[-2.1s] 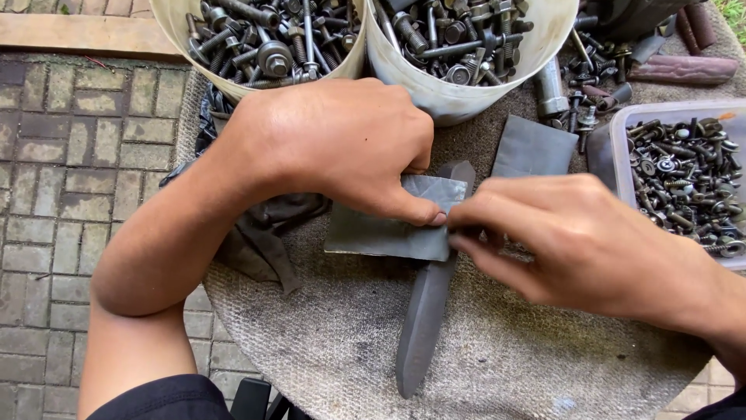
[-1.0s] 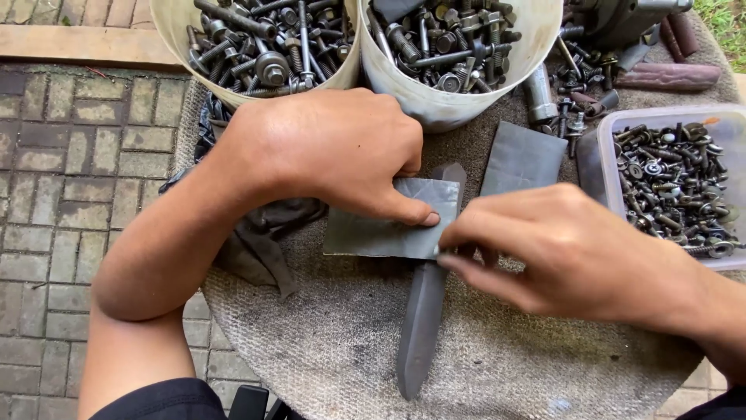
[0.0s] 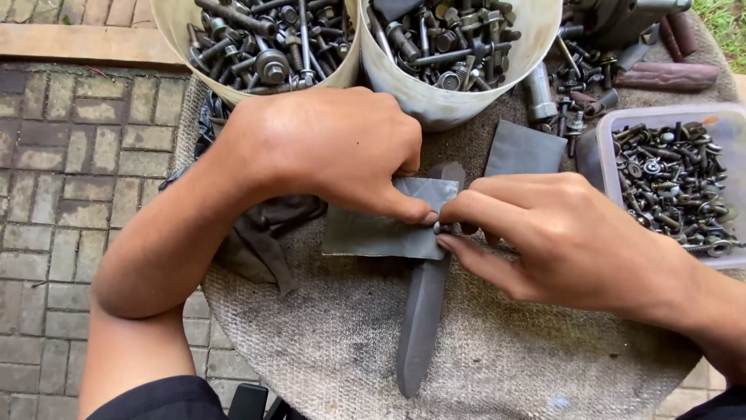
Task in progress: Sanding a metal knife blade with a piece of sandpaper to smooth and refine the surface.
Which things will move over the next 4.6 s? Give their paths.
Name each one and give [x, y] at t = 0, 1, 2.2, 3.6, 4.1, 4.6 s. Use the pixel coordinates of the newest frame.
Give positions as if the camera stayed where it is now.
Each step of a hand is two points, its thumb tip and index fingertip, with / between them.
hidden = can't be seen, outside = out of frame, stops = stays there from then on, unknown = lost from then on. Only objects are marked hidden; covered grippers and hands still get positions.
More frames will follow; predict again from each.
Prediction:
small metal bolt: [442, 229] [438, 261] [451, 214] [447, 237] [446, 233] [448, 230]
right hand: [442, 239]/[447, 220] [439, 274]/[449, 258] [451, 218]/[453, 203] [440, 246]/[441, 230] [440, 239]/[445, 225] [442, 238]/[451, 227]

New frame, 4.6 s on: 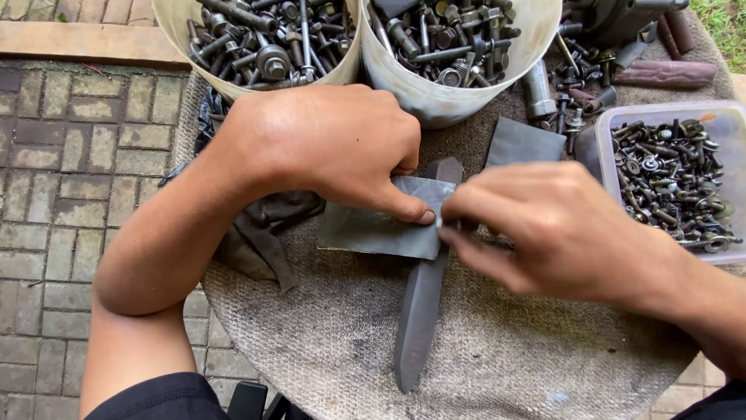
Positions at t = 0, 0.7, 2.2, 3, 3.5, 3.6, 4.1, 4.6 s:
small metal bolt: [448, 224] [442, 226] [445, 230] [444, 228] [447, 220] [438, 252] [444, 249] [436, 246]
right hand: [442, 232]/[451, 221] [429, 238]/[443, 218] [436, 240]/[445, 224] [438, 238]/[442, 219] [441, 226]/[448, 209] [434, 262]/[443, 247] [440, 256]/[444, 245] [434, 255]/[431, 238]

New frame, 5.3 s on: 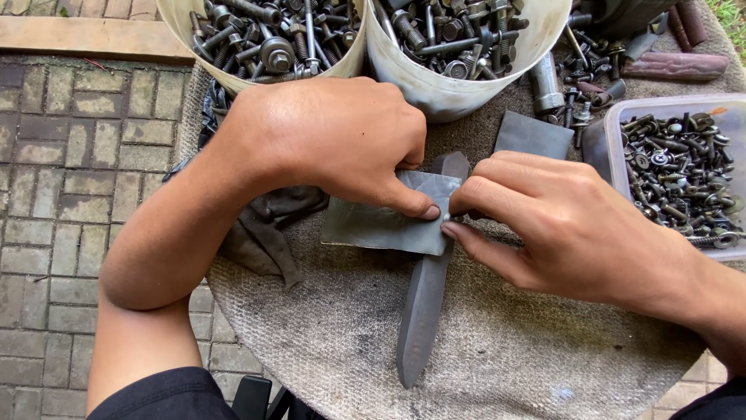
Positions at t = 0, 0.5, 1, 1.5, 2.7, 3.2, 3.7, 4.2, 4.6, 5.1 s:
small metal bolt: [452, 218] [444, 247] [442, 249] [442, 257] [444, 246] [437, 238] [450, 221] [451, 230] stops
right hand: [444, 228]/[459, 211] [437, 258]/[443, 241] [442, 258]/[437, 241] [447, 263]/[445, 249] [444, 257]/[441, 239] [439, 247]/[433, 229] [445, 231]/[449, 214] [451, 234]/[449, 214] [450, 232]/[442, 221] [440, 241]/[445, 215]

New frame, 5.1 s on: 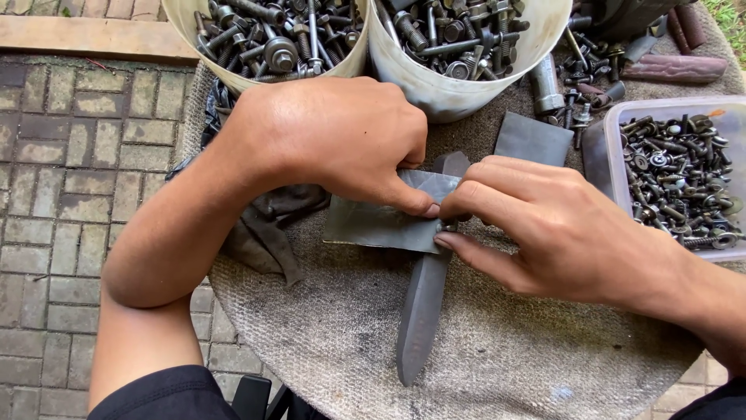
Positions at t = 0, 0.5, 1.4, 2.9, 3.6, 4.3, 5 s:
small metal bolt: [448, 225] [442, 249] [449, 222] stops
right hand: [440, 239]/[446, 214] [437, 262]/[439, 242] [443, 228]/[447, 211] [445, 230]/[455, 213] [451, 233]/[448, 213] [446, 233]/[455, 214] [450, 239]/[458, 219]

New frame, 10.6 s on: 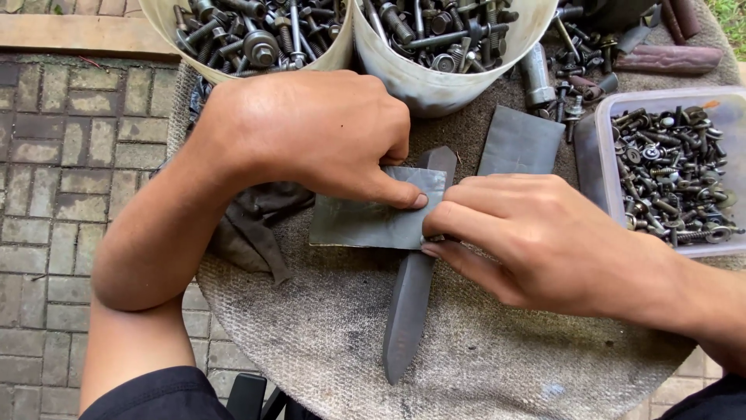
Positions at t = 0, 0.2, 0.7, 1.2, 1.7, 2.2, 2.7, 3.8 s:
small metal bolt: [434, 238] [436, 220] [440, 206] [441, 222] [438, 229] [437, 236] [437, 241] [443, 224]
right hand: [427, 247]/[438, 235] [432, 226]/[440, 216] [434, 206]/[454, 200] [436, 222]/[447, 211] [433, 237]/[444, 224] [433, 245]/[443, 230] [439, 247]/[443, 233] [441, 234]/[449, 218]

